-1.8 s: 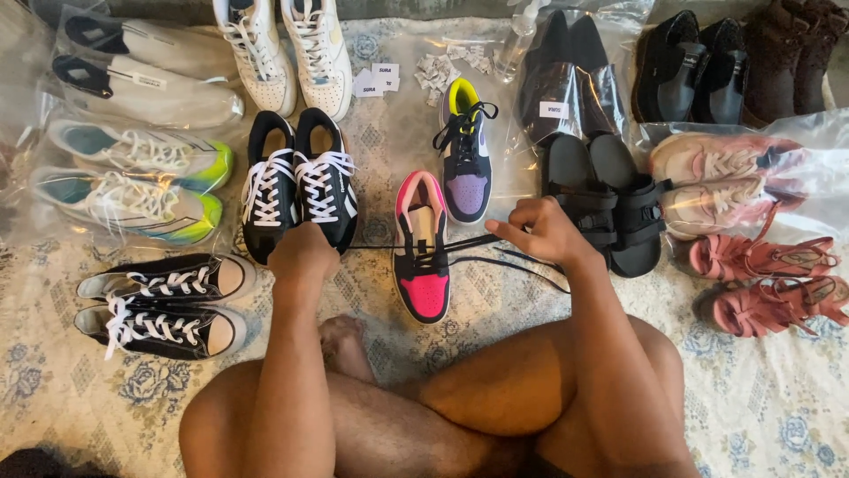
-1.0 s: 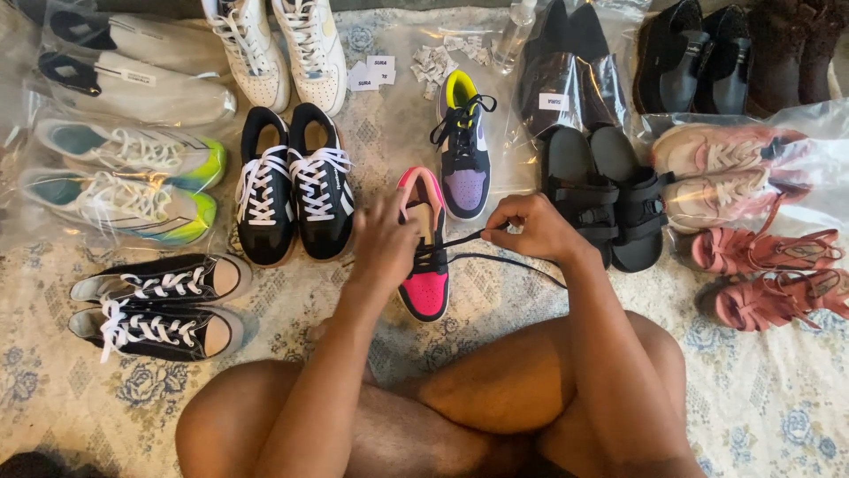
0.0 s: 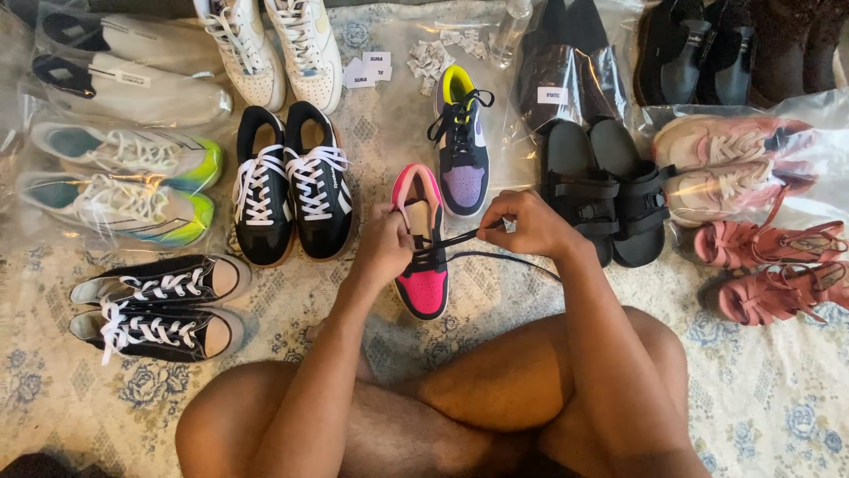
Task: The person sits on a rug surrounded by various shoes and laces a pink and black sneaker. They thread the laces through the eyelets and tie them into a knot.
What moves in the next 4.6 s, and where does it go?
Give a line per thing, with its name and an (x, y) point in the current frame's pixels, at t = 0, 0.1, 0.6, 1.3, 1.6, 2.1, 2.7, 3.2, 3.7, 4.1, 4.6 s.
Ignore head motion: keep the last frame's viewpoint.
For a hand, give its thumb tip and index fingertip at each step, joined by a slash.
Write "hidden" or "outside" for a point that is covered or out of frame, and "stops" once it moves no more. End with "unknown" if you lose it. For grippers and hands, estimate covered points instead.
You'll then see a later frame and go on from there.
black shoelace: (446, 244) (445, 245) (429, 247) (413, 251) (428, 252) (430, 256) (432, 257) (423, 254) (431, 257) (426, 254) (420, 254)
left hand: (408, 239)/(403, 241) (403, 239)/(396, 242) (361, 255)/(356, 254) (326, 271)/(317, 272) (403, 240)/(409, 224) (418, 244)/(414, 241) (417, 240)/(409, 239) (398, 248)/(387, 254) (420, 247)/(419, 230) (415, 244)/(410, 240) (392, 249)/(388, 249)
right hand: (480, 237)/(481, 233) (476, 238)/(476, 233) (457, 253)/(464, 244) (441, 258)/(443, 248) (440, 252)/(441, 247) (436, 262)/(435, 255) (441, 261)/(439, 250) (441, 258)/(434, 251) (433, 252)/(429, 248) stops

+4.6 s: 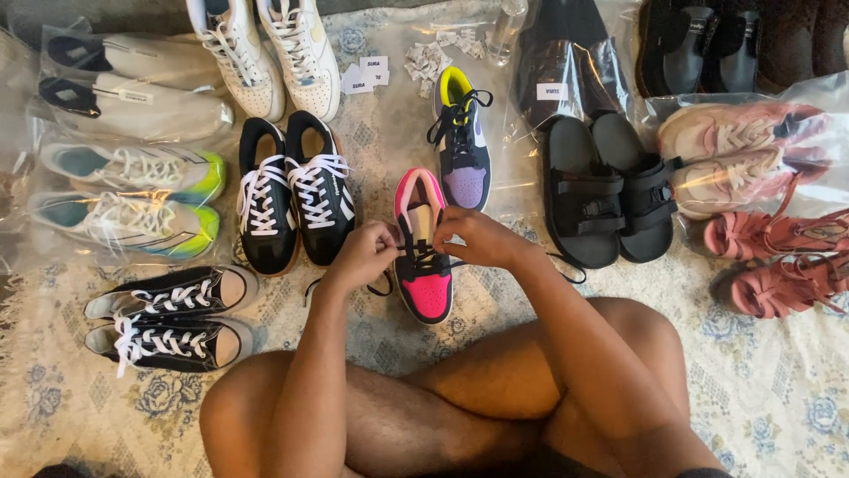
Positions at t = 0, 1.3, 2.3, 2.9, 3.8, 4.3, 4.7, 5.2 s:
black shoelace: (423, 256) (436, 255) (428, 256) (423, 257) (437, 270) (441, 274) (435, 252) (461, 263)
left hand: (395, 252)/(392, 252) (426, 246)/(417, 229) (419, 249)/(410, 247) (412, 252)/(403, 257) (435, 295)/(431, 306) (428, 223)/(429, 237) (550, 194)/(545, 208) (617, 303)/(611, 303)
right hand: (439, 252)/(439, 249) (440, 233)/(427, 236) (443, 236)/(423, 235) (447, 235)/(426, 232) (456, 280)/(459, 279) (463, 295)/(459, 301) (388, 306)/(396, 307) (361, 286)/(365, 289)

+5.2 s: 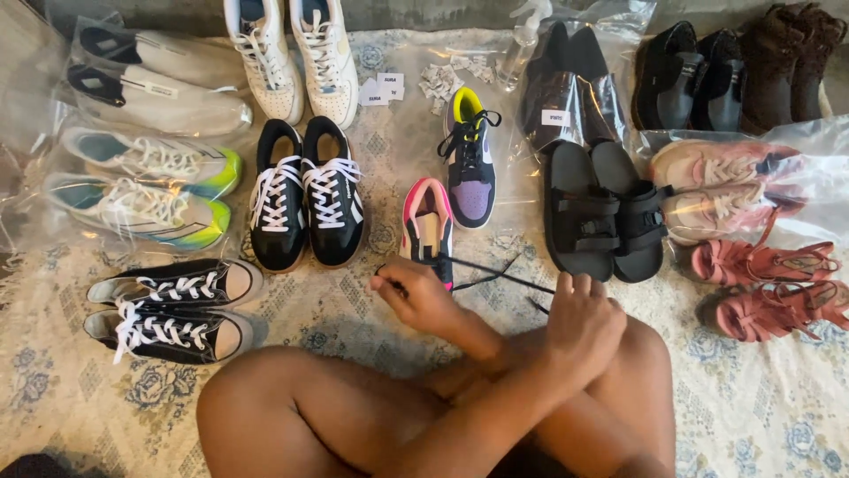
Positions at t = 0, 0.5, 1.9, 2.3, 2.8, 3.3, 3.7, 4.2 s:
black shoelace: (467, 266) (421, 260) (468, 283) (467, 285) (413, 268) (427, 263) (414, 266) (439, 280)
left hand: (612, 312)/(606, 312) (412, 255)/(406, 214) (513, 302)/(509, 273) (543, 336)/(507, 276) (394, 272)/(394, 227) (418, 259)/(421, 254) (368, 230)/(378, 232) (405, 253)/(404, 265)
right hand: (371, 280)/(374, 284) (420, 236)/(416, 255) (682, 154)/(616, 150) (493, 187)/(476, 177) (437, 264)/(410, 262) (439, 272)/(408, 268) (442, 280)/(422, 278) (477, 306)/(469, 296)

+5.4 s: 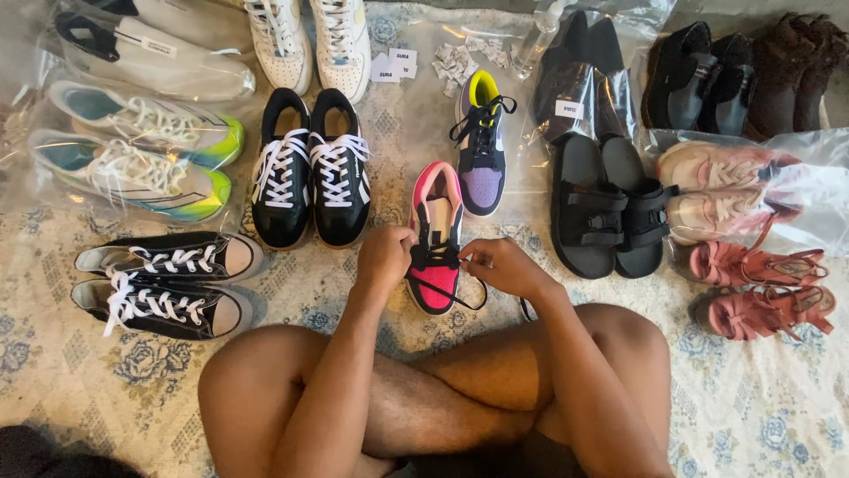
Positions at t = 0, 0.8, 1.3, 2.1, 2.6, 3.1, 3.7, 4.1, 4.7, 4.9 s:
black shoelace: (447, 272) (444, 283) (449, 287) (442, 260) (455, 245) (444, 243) (460, 250) (466, 247) (445, 250) (438, 250)
left hand: (414, 240)/(418, 241) (423, 236)/(419, 241) (432, 228)/(416, 239) (427, 232)/(417, 241) (424, 232)/(418, 235) (349, 183)/(331, 157) (437, 223)/(423, 188) (428, 223)/(415, 187) stops
right hand: (468, 265)/(459, 260) (434, 242)/(427, 241) (436, 241)/(433, 248) (461, 251)/(452, 249) (498, 254)/(489, 247) (496, 251)/(488, 245) (490, 257)/(483, 254) (517, 251)/(511, 251) (457, 248)/(459, 239) (443, 241)/(443, 239)

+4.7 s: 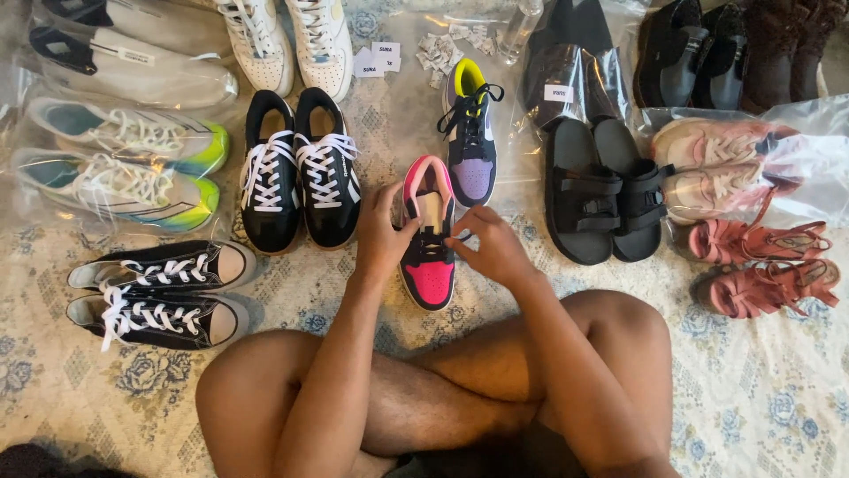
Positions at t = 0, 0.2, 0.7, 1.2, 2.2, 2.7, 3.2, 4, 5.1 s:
black shoelace: (438, 246) (431, 245) (432, 246) (452, 240) (457, 236) (458, 239) (437, 243) (455, 240) (467, 241)
left hand: (420, 218)/(401, 181) (423, 221)/(404, 180) (422, 220)/(405, 180) (417, 222)/(395, 186) (393, 200)/(383, 173) (432, 218)/(415, 186) (422, 215)/(420, 193) (421, 221)/(425, 198) (423, 219)/(423, 199)
right hand: (450, 243)/(451, 233) (436, 236)/(435, 234) (445, 238)/(446, 236) (476, 233)/(473, 236) (519, 226)/(517, 223) (506, 238)/(506, 239) (448, 229)/(441, 224) (483, 235)/(479, 238) (510, 238)/(505, 237)

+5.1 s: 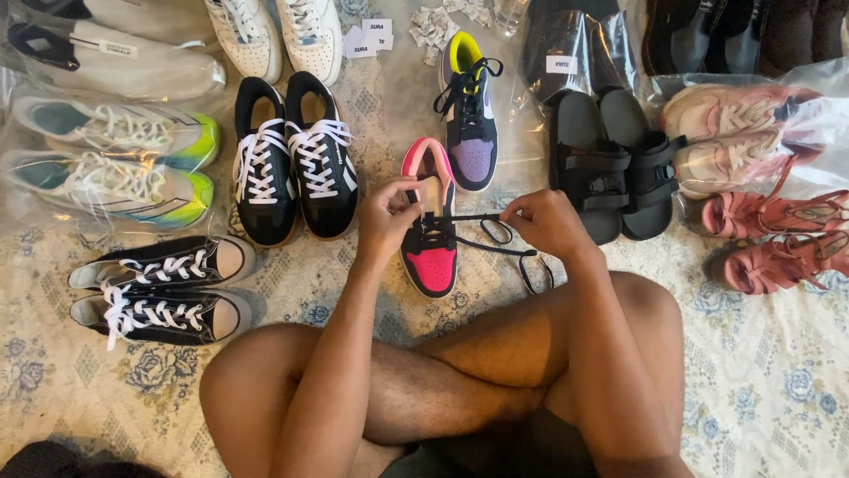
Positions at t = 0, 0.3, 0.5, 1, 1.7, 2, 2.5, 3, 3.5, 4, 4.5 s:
black shoelace: (467, 226) (469, 224) (469, 223) (456, 228) (424, 228) (427, 230) (438, 231) (436, 233) (435, 232) (437, 241) (414, 250)
left hand: (420, 205)/(419, 184) (422, 208)/(420, 184) (423, 212)/(426, 188) (413, 231)/(427, 188) (429, 251)/(427, 193) (426, 250)/(425, 200) (429, 250)/(426, 201) (428, 246)/(432, 216) (436, 236)/(433, 224) (383, 252)/(393, 268) (375, 309)/(364, 303)
right hand: (511, 221)/(506, 221) (521, 216)/(515, 213) (534, 213)/(529, 208) (479, 215)/(474, 202) (436, 221)/(437, 218) (437, 224)/(440, 221) (456, 218)/(454, 220) (454, 224)/(457, 226) (444, 230)/(450, 235) (471, 206)/(483, 233) (434, 244)/(452, 251)

